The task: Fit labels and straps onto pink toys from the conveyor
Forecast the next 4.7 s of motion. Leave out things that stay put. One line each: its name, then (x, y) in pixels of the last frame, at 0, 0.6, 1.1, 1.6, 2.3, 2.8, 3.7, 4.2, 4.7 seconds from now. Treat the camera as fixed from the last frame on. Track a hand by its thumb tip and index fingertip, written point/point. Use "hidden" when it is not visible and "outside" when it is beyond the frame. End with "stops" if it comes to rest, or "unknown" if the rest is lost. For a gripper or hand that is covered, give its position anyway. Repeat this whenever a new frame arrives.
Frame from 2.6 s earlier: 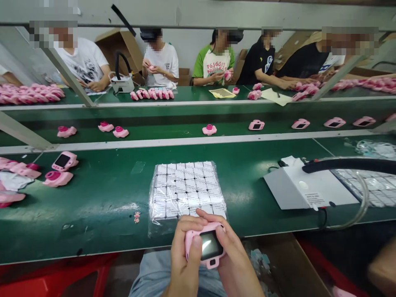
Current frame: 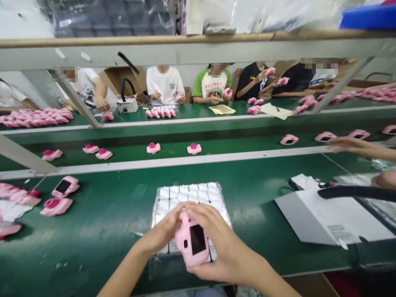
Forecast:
pink toy camera: (192, 240) outside outside outside outside outside outside (157, 266) (165, 230)
left hand: (174, 210)/(190, 203) outside/(204, 261) outside/(200, 260) (200, 293)/(201, 257) outside/(199, 266) outside/(200, 261) (200, 284)/(200, 260) (165, 252)/(166, 235) (173, 234)/(176, 213)
right hand: (193, 264)/(186, 212) (214, 286)/(201, 278) (212, 284)/(200, 277) (210, 273)/(201, 271) (207, 278)/(203, 273) (214, 281)/(206, 279) (220, 295)/outside outside unknown

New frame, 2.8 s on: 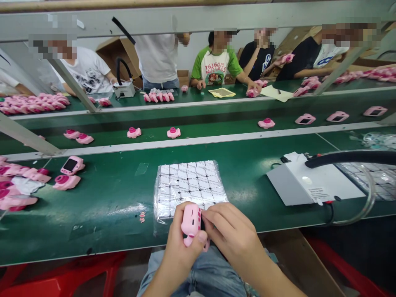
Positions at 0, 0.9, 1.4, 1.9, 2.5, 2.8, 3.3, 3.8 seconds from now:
pink toy camera: (194, 226) (197, 231) (161, 214) (168, 192) (165, 195) (166, 196) (181, 239) (198, 259)
black-rimmed screen cover: hidden hidden hidden hidden hidden (187, 186) (203, 231) (211, 247)
left hand: (203, 228)/(196, 209) (196, 220)/(197, 210) (167, 208)/(168, 198) (174, 197)/(177, 183) (174, 197)/(174, 191) (174, 198)/(175, 192) (186, 227)/(199, 225) (205, 248)/(220, 244)
right hand: (207, 220)/(201, 218) (212, 228)/(212, 235) (241, 252)/(245, 261) unknown

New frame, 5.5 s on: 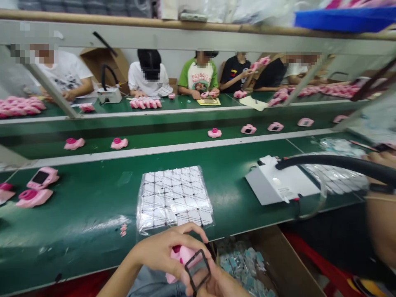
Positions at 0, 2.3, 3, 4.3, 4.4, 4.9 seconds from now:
pink toy camera: (183, 262) (195, 235) (178, 235) (142, 137) (144, 136) (137, 137)
pink toy camera: (249, 129) (249, 129) (249, 129) (249, 129) (249, 129) (216, 126)
black-rimmed screen cover: (198, 270) hidden (188, 241) hidden hidden hidden
left hand: (189, 295)/(211, 257) (182, 220)/(194, 223) (186, 235)/(180, 226) (158, 134)/(155, 130) (158, 135)/(155, 130) (148, 165)/(148, 155)

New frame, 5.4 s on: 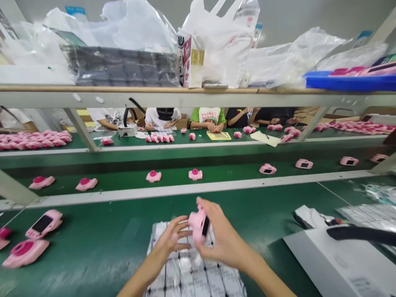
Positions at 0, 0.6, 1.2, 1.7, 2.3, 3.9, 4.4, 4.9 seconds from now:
pink toy camera: (199, 225) hidden outside outside outside outside (154, 260) (154, 255)
left hand: (174, 231)/(187, 219) outside outside outside outside outside/(155, 279) (167, 267)/(170, 253) (166, 268)/(171, 247)
right hand: (202, 236)/(197, 200) outside outside outside outside unknown

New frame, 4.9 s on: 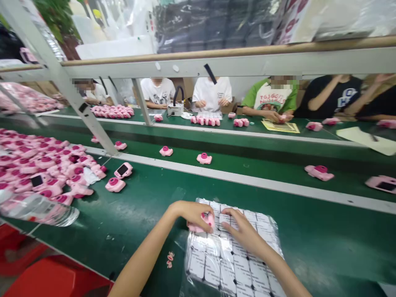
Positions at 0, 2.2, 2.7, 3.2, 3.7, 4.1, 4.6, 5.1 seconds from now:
pink toy camera: (202, 221) outside outside outside outside hidden hidden hidden
left hand: (212, 236)/(213, 221) outside outside outside outside unknown
right hand: (221, 221)/(220, 214) outside outside outside unknown

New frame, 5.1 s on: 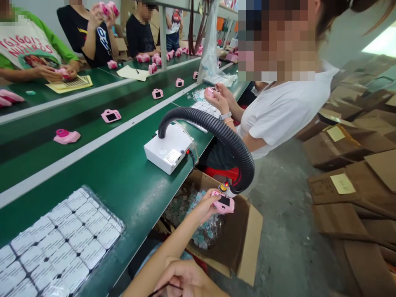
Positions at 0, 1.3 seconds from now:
pink toy camera: (222, 202) outside
left hand: (219, 193)/(221, 192) outside
right hand: (186, 295)/(155, 296) outside/(103, 295)

